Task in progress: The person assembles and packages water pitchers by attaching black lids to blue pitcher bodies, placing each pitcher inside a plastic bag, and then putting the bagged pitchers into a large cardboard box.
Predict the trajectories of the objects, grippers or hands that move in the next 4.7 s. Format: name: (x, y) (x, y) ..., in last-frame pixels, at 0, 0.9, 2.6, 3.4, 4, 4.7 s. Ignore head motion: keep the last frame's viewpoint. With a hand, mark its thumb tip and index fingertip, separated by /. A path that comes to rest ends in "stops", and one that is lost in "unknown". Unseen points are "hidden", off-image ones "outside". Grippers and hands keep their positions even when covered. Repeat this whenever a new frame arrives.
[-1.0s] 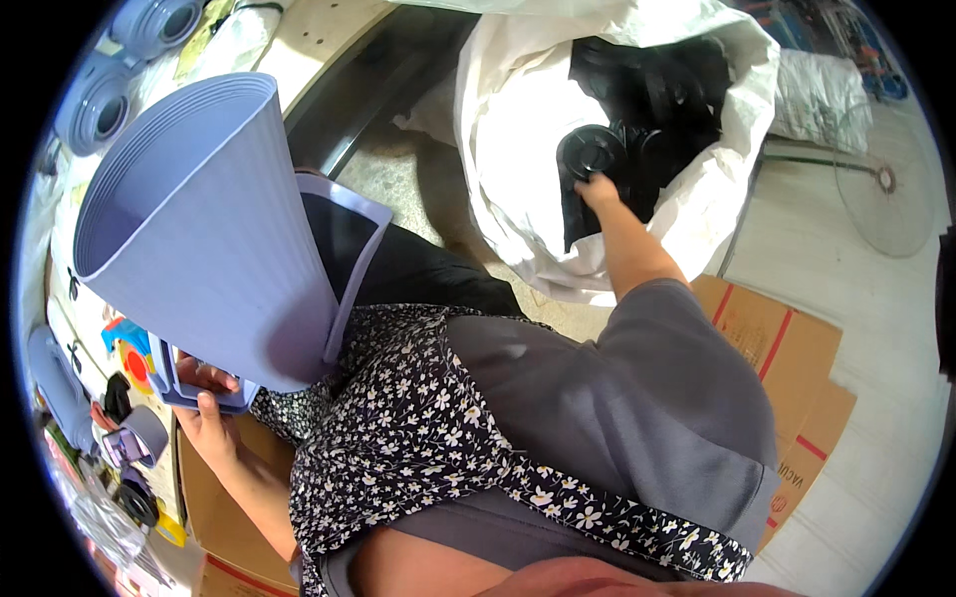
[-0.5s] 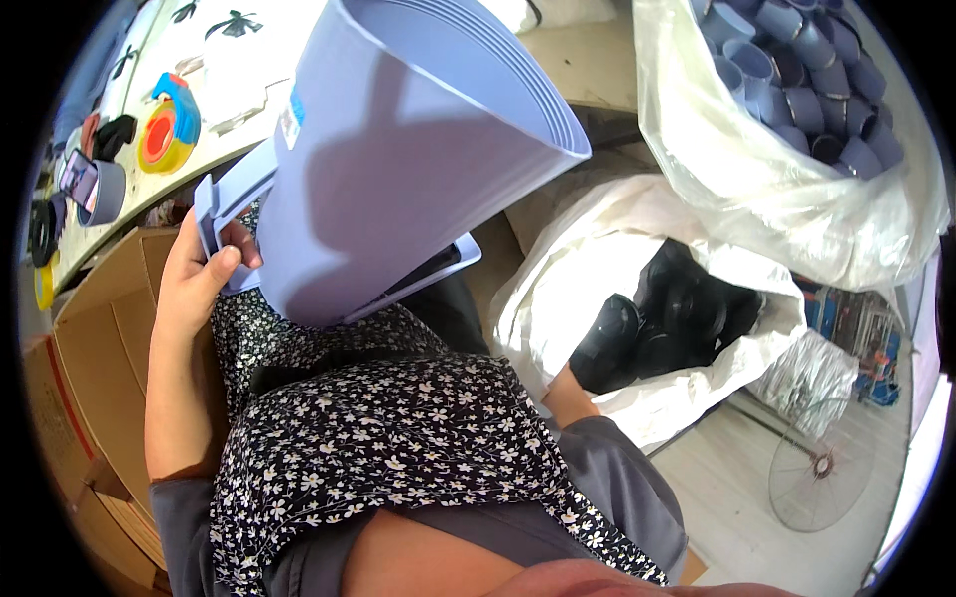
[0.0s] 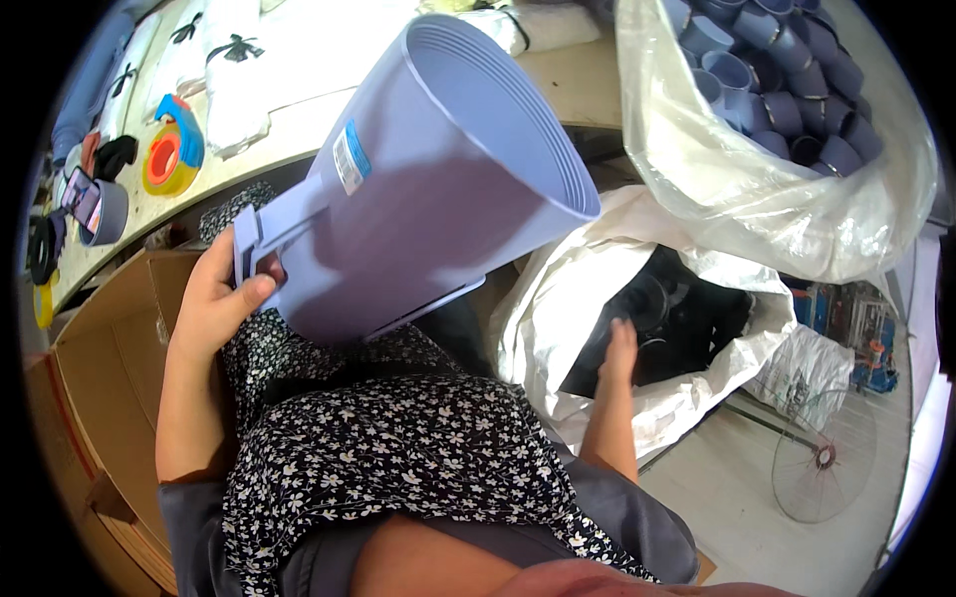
blue pitcher body: (418, 187) (420, 242) (294, 219) (319, 187) (294, 182) (294, 182)
black round lid: (636, 306) (604, 175) (593, 211) (562, 186) (549, 131) (549, 131)
clear plastic bag: hidden hidden hidden (447, 52) (365, 86) (447, 82)
left hand: (273, 279)/(274, 219) (380, 321)/(380, 269) (322, 176)/(387, 159) (325, 165)/(373, 156) (330, 115)/(320, 100) (325, 147)/(331, 143)
right hand: (613, 325)/(621, 320) (611, 226)/(619, 171) (372, 92)/(371, 106) (375, 42)/(382, 35) (397, 53)/(385, 76) (562, 218)/(568, 194)

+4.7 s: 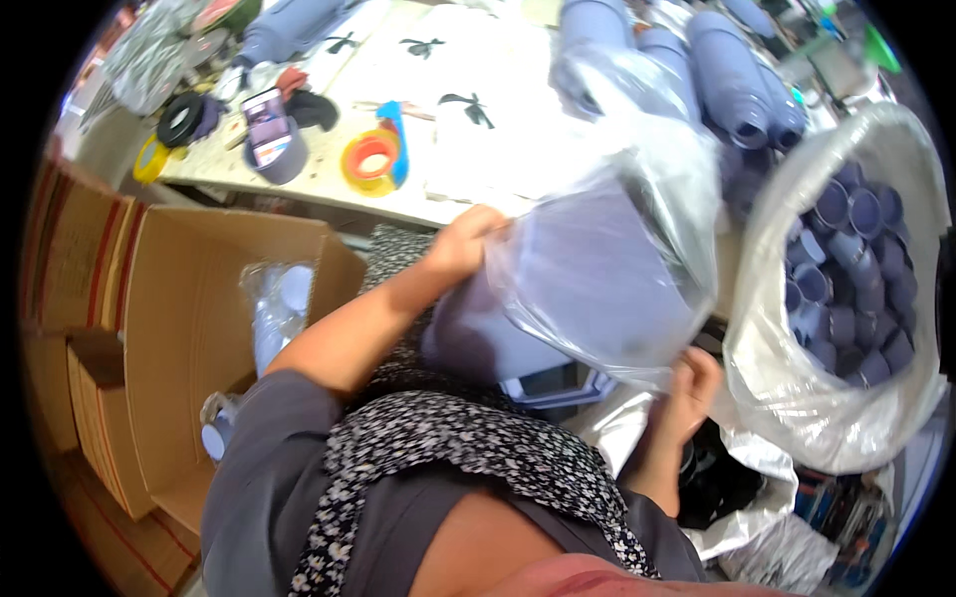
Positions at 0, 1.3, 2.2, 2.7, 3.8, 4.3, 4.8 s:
blue pitcher body: (553, 291) (214, 433) (242, 480) (226, 481) stops
clear plastic bag: (612, 239) (220, 428) (243, 479) (253, 475) stops
bagged blue pitcher: (273, 321) (273, 321) (273, 321) (225, 419) (226, 414) (224, 487) (231, 453)
left hand: (500, 238)/(504, 237) (199, 416)/(192, 405) (312, 432)/(310, 430) (265, 393)/(262, 389) (276, 430)/(275, 412) (271, 461)/(266, 457) (291, 450)/(290, 444)
right hand: (650, 370)/(661, 355) (423, 339)/(415, 328) (268, 304)/(237, 266) (241, 342)/(205, 315) (254, 329)/(211, 315) (245, 328)/(207, 313) (244, 317)/(217, 296)

